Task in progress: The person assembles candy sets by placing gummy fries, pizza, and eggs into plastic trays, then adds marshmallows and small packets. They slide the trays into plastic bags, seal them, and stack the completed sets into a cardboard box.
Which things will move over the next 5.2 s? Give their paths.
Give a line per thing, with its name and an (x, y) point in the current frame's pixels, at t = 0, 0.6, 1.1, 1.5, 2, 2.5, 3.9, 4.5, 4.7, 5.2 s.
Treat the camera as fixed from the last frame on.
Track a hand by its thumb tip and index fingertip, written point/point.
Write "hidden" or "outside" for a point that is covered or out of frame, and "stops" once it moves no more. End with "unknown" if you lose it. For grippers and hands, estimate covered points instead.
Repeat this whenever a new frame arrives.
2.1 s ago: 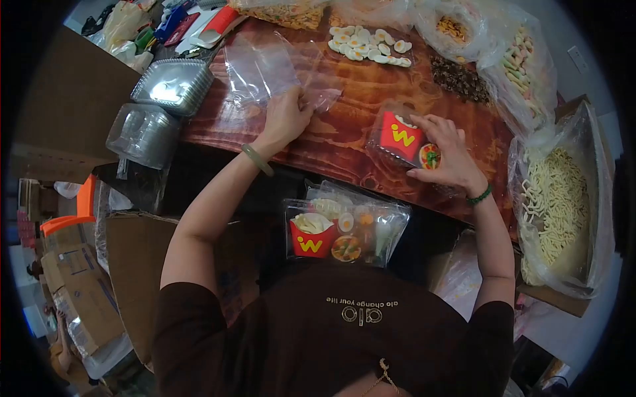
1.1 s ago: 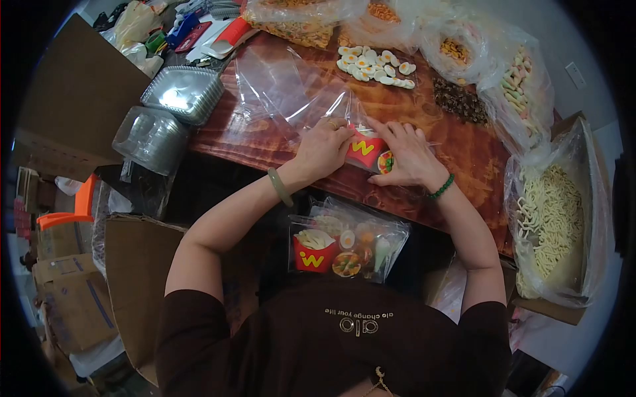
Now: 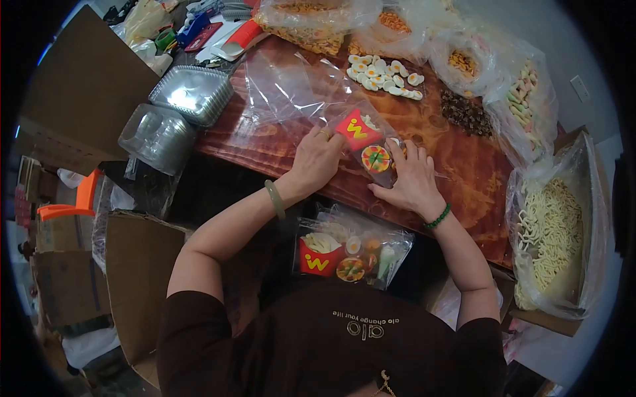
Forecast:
clear tray filled with gummy fries, pizza and egg: (372, 149) (355, 127) (368, 245) (350, 242) (353, 245) (353, 246) (351, 248) (350, 246) (350, 244) (362, 229)
clear plastic bag: (350, 129) (358, 129) (369, 234) (354, 227) (355, 236) (355, 237) (351, 246) (350, 244) (350, 243) (368, 212)
left hand: (342, 146)/(343, 139) (390, 168)/(404, 157) (364, 152)/(378, 140) (341, 169)/(349, 170) (352, 177)/(363, 180) (345, 174)/(355, 175) (331, 211)/(339, 192) (322, 195)/(335, 183) (326, 191)/(336, 183) (348, 215)/(356, 184)
right hand: (378, 188)/(393, 141) (397, 166)/(409, 140) (418, 176)/(414, 176) (410, 162)/(413, 181) (356, 172)/(355, 165) (354, 175)/(352, 167) (404, 220)/(402, 212) (393, 218)/(384, 202) (396, 210)/(393, 201) (441, 146)/(431, 149)

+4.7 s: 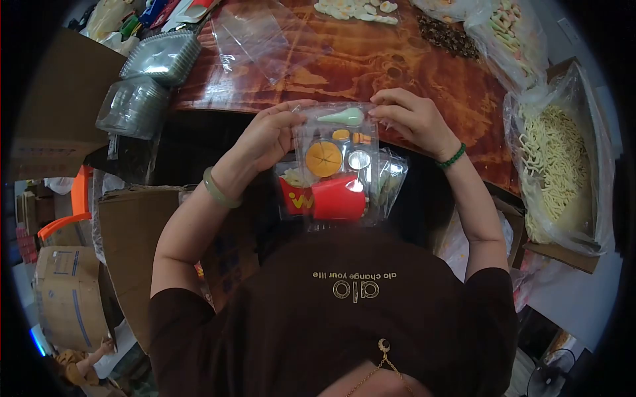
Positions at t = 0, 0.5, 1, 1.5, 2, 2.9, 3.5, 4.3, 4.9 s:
clear tray filled with gummy fries, pizza and egg: (338, 166) (343, 135) (329, 68) (342, 76) (347, 72) (382, 75) (388, 72) (388, 64) (385, 72)
clear plastic bag: (338, 164) (347, 115) (338, 67) (338, 75) (321, 64) (313, 56) (322, 49) (331, 39) (325, 53)
small brown candy: hidden hidden hidden hidden hidden hidden hidden (456, 54) (433, 59)
left hand: (302, 111)/(313, 103) (323, 118)/(327, 86) (344, 86)/(363, 71) (350, 129)/(367, 88) (365, 110)/(386, 39) (355, 105)/(378, 41) (359, 104)/(382, 33) (365, 78)/(374, 22) (365, 102)/(383, 37)
right hand: (383, 122)/(377, 112) (416, 42)/(407, 47) (381, 60)/(374, 70) (377, 88)/(372, 92) (393, 74)/(386, 78) (432, 82)/(430, 91) (510, 212)/(513, 208) (456, 54)/(458, 52) (435, 64)/(439, 63)

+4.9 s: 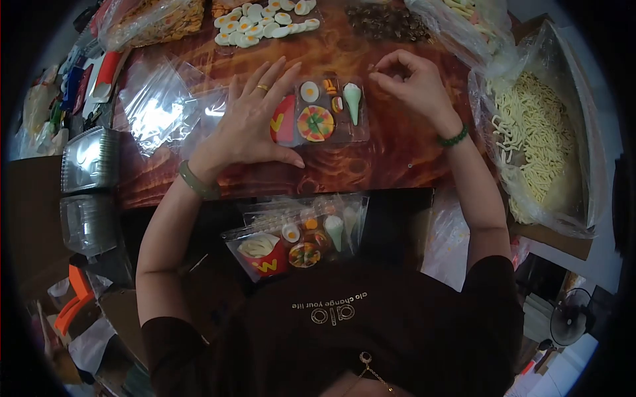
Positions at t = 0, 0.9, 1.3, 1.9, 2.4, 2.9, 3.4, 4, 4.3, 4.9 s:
clear tray filled with gummy fries, pizza and egg: (313, 114) (308, 116) (307, 116) (309, 119) (305, 121) (297, 120) (243, 135) (211, 149) (234, 184) (300, 272)
clear plastic bag: (234, 119) (211, 126) (210, 126) (208, 130) (213, 127) (205, 127) (236, 136) (211, 149) (233, 182) (299, 268)
small brown candy: (372, 69) (340, 124) (342, 129) (343, 132) (334, 141) (330, 140) hidden hidden hidden hidden
left hand: (299, 158)/(299, 67) (299, 154)/(297, 71) (300, 154)/(299, 72) (297, 154)/(300, 71) (299, 153)/(306, 72) (293, 155)/(299, 64) (326, 173)/(343, 88) (319, 156)/(321, 118) (207, 120)/(246, 65) (246, 171)/(259, 158)
right hand: (376, 76)/(381, 71) (353, 132)/(347, 122) (352, 134)/(349, 125) (364, 135)/(369, 78) (372, 115)/(364, 109) (360, 119)/(351, 120) (326, 132)/(321, 135) (306, 135)/(281, 119) (339, 69)/(324, 43) (325, 187)/(324, 178)

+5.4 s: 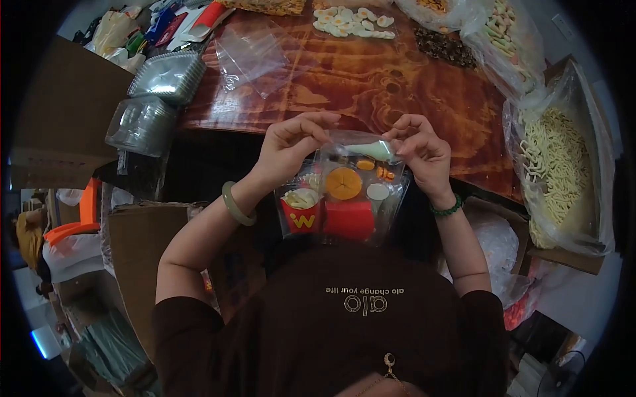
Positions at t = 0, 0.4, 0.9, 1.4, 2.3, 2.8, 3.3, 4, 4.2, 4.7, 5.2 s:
clear tray filled with gummy fries, pizza and egg: (356, 189) (351, 196) (360, 200) (374, 104) (372, 161) (373, 186) (373, 186) (373, 186) (373, 186) (339, 166) (279, 219)
clear plastic bag: (356, 187) (351, 194) (360, 198) (374, 104) (372, 161) (373, 186) (373, 186) (373, 186) (373, 186) (339, 166) (279, 219)
bagged candy set: (303, 212) (303, 212) (303, 212) (303, 212) (334, 214) (342, 235) (338, 290) (337, 281) (338, 283) (357, 225) (348, 235)
bagged candy set: (350, 177) (350, 177) (350, 177) (350, 177) (350, 177) (340, 211) (345, 263) (341, 257) (341, 261) (351, 190) (328, 209)
bagged candy set: (360, 166) (360, 166) (360, 166) (360, 166) (360, 166) (360, 166) (360, 166) (345, 237) (344, 240) (347, 175) (320, 202)
small brown candy: hidden hidden hidden hidden (399, 189) hidden hidden (388, 221) (388, 221) hidden hidden
left hand: (318, 138)/(323, 134) (326, 132)/(332, 125) (342, 172)/(340, 147) (318, 138)/(312, 78) (258, 175)/(284, 181) (318, 233)/(307, 196) (321, 283)/(327, 251) (323, 275)/(320, 232) (316, 277)/(317, 242) (327, 213)/(299, 175) (314, 246)/(279, 228)
right hand: (395, 149)/(399, 153) (390, 163)/(398, 175) (413, 180)/(415, 179) (490, 107)/(469, 91) (404, 144)/(380, 121) (368, 244)/(367, 197) (395, 299)/(386, 258) (384, 288)/(384, 232) (392, 292)/(388, 237) (376, 233)/(383, 169) (340, 242)/(329, 195)

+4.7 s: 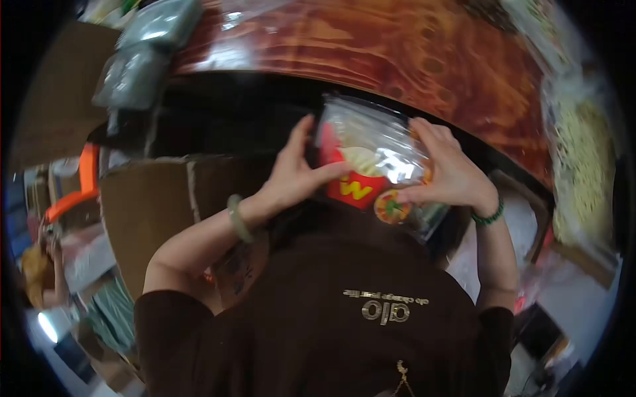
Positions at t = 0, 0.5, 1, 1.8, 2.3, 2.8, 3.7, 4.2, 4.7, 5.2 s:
clear tray filled with gummy fries, pizza and egg: (366, 111) (285, 175) (278, 184) (155, 243) hidden hidden hidden hidden hidden hidden
clear plastic bag: (366, 111) (285, 175) (278, 184) (155, 243) hidden hidden hidden hidden hidden hidden
bagged candy set: (380, 187) (375, 193) (356, 173) (134, 222) (160, 252) (167, 255) (247, 290) (268, 275) (261, 274) (261, 275)
bagged candy set: (373, 144) (310, 188) (293, 186) (149, 227) hidden hidden hidden hidden hidden hidden
bagged candy set: (369, 126) (281, 193) (277, 191) (159, 224) hidden hidden hidden hidden hidden hidden
left hand: (345, 170)/(312, 122) (327, 210)/(285, 184) (128, 239)/(124, 212) (131, 275)/(133, 245) (140, 285)/(145, 253) (147, 278)/(153, 255) (230, 298)/(234, 293) (254, 283)/(257, 281) (253, 279)/(232, 279) (238, 269)/(225, 275)
right hand: (404, 199)/(416, 122) (360, 206)/(347, 148) (321, 183)/(307, 163) (106, 209)/(126, 212) (140, 249)/(153, 242) (144, 261)/(158, 251) (172, 267)/(175, 234) (166, 264)/(173, 231) (173, 258)/(172, 234) (171, 266)/(177, 240)

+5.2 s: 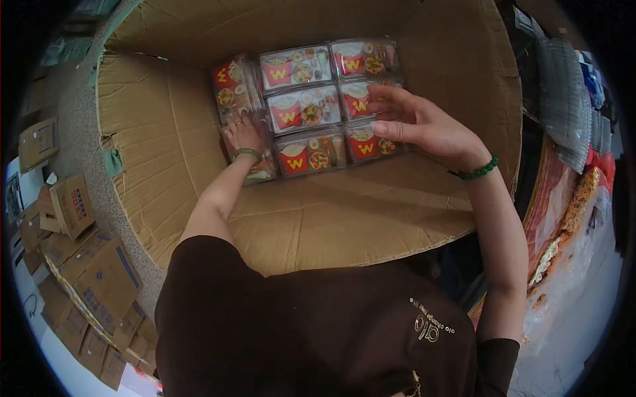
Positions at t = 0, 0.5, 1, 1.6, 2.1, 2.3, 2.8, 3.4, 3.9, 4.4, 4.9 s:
empty clear plastic tray: hidden hidden hidden (595, 114) (598, 134) (592, 124) (597, 133) (597, 117) (596, 104) hidden (577, 280)
left hand: (257, 125)/(240, 108) (259, 123)/(245, 105) (330, 80)/(327, 44) (569, 83)/(555, 51) (565, 78)/(551, 41) (558, 66)/(538, 30) (557, 55)/(550, 51) (558, 70)/(542, 48) (565, 77)/(539, 31) unknown
right hand: (376, 129)/(373, 93) (383, 129)/(374, 101) (570, 167)/(572, 125) (564, 91)/(565, 97) (573, 95)/(571, 93) (570, 91)/(568, 89) (582, 94)/(578, 99) (575, 97)/(573, 97) (575, 96)/(574, 95) unknown

